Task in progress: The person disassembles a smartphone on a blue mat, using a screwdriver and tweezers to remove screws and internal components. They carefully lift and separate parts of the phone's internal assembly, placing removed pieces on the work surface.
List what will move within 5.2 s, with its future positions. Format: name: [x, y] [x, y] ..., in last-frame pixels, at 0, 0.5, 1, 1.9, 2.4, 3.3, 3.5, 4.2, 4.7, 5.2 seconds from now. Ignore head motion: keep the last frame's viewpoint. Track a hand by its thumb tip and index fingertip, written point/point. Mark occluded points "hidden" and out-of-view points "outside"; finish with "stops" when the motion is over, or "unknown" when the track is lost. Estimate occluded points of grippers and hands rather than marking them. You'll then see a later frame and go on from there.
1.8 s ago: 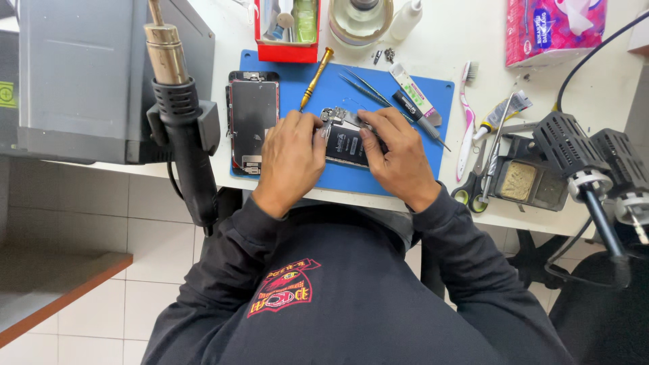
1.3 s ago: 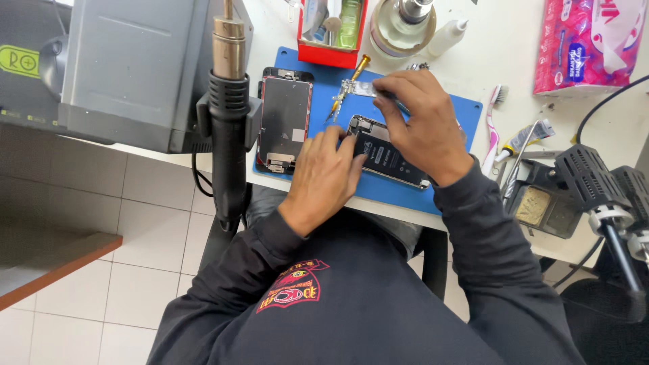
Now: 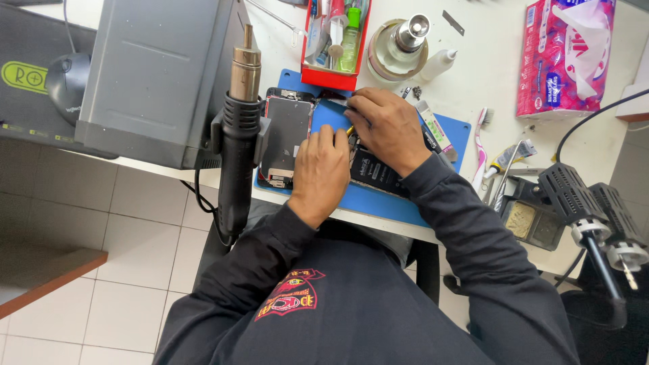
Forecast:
gold precision screwdriver: [351, 131] [353, 131] [355, 142] [433, 136] [426, 142] [407, 143] [402, 144] [387, 138] stops
phone logic board: [336, 96] [340, 96] [352, 101] stops
open phone body with battery: [379, 170] [379, 170] [379, 170] [387, 170] [391, 177] stops
left hand: [343, 147]/[340, 140] [331, 145]/[333, 146] [330, 150]/[327, 152] [344, 148]/[343, 141] [357, 166]/[351, 167] [358, 169]/[357, 163] [357, 169]/[357, 163] [358, 164]/[356, 159] [361, 166]/[353, 162] [360, 167]/[358, 155]
right hand: [349, 109]/[350, 106] [358, 103]/[357, 103] [373, 124]/[373, 110] [458, 125]/[452, 131] [420, 136]/[445, 117] [396, 139]/[419, 118] [387, 143]/[404, 125] [376, 139]/[376, 115] [378, 142]/[387, 116] [386, 137]/[391, 108]

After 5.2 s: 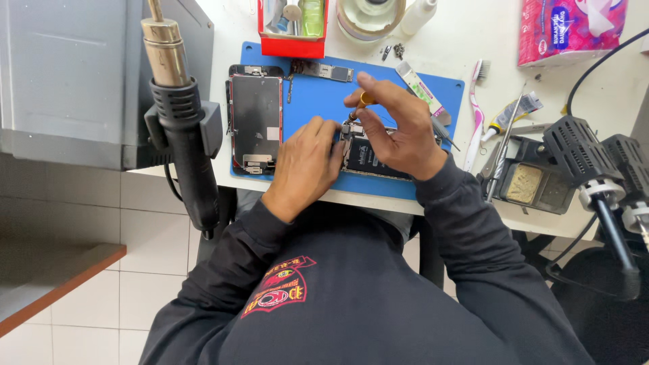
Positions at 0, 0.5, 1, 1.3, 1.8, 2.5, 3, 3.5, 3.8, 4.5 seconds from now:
right hand: [359, 110]/[356, 77] [354, 108]/[350, 92] [355, 116]/[351, 101] [356, 116]/[345, 101] [353, 116]/[352, 90] [349, 118]/[351, 83] [365, 109]/[378, 69] [363, 108]/[375, 70] [363, 108]/[374, 70] [354, 119]/[354, 100]

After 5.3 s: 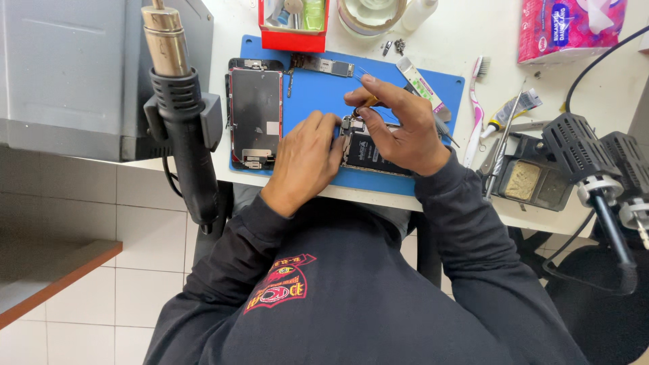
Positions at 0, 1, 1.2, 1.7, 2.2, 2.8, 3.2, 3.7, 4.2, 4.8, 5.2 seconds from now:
gold precision screwdriver: [365, 104] [387, 102] [381, 98] [373, 95] [374, 97] [374, 97] [381, 101] [386, 104] [387, 105] [384, 107] [372, 114]
right hand: [360, 110]/[362, 77] [389, 93]/[410, 82] [384, 87]/[400, 69] [374, 84]/[388, 72] [375, 84]/[390, 72] [375, 87]/[388, 72] [383, 96]/[390, 73] [390, 99]/[393, 78] [390, 101]/[393, 79] [385, 104]/[390, 77] [360, 118]/[360, 102]

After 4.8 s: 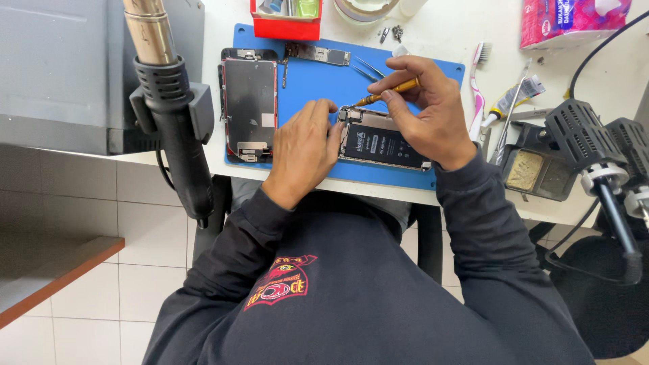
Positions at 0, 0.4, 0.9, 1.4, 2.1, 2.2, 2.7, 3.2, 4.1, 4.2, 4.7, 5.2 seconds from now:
gold precision screwdriver: [381, 95] [369, 103] [362, 94] [349, 87] [324, 93] [326, 95] [323, 93] stops
metal tweezers: [369, 69] [369, 69] [369, 69] [369, 69] [382, 71] [396, 62] [412, 118] [394, 132] [393, 132] [396, 130] [396, 132] [397, 124]
left hand: [339, 125]/[333, 116] [340, 125]/[334, 113] [336, 121]/[332, 108] [348, 99]/[349, 92] [339, 104]/[342, 98] stops
right hand: [382, 93]/[388, 64] [357, 107]/[357, 90] [360, 101]/[356, 67] [382, 89]/[405, 31] [400, 82]/[392, 75] [409, 78]/[398, 77] [390, 109]/[395, 98] [367, 124]/[367, 119] [366, 124]/[366, 118] [367, 124]/[367, 117] [367, 124]/[366, 117] [369, 119]/[367, 114]

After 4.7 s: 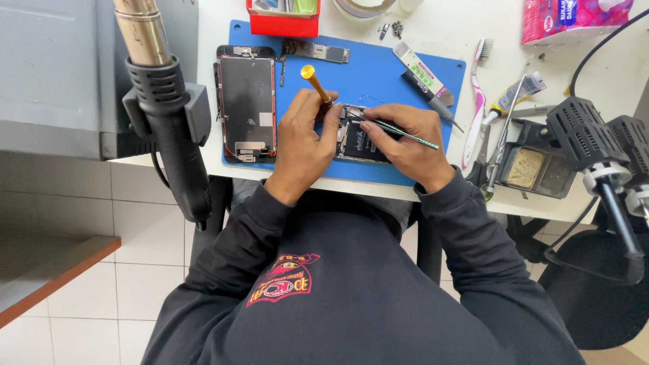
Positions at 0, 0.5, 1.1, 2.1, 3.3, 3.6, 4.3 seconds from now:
metal tweezers: [396, 131] [396, 123] [396, 109] [399, 98] [398, 115] stops
right hand: [366, 123]/[365, 116] [367, 118]/[366, 113] [366, 112]/[358, 109] [362, 109]/[361, 105] [366, 113]/[363, 107] [367, 119]/[365, 113] [367, 113]/[365, 109]

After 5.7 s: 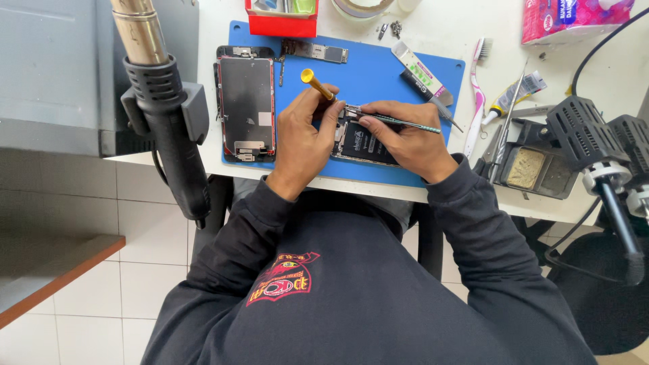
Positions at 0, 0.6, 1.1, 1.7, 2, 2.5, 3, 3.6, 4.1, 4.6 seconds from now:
gold precision screwdriver: [322, 89] [326, 85] [325, 86] [329, 82] [330, 89] [325, 90] [325, 86] [331, 97] [314, 92] [310, 94]
left hand: [339, 100]/[338, 92] [339, 96]/[342, 79] [348, 95]/[339, 79] [350, 93]/[342, 75] [343, 92]/[337, 89] [347, 95]/[334, 96] [346, 95]/[338, 79] [350, 99]/[336, 100] [332, 86]/[336, 92] [329, 87]/[335, 92]

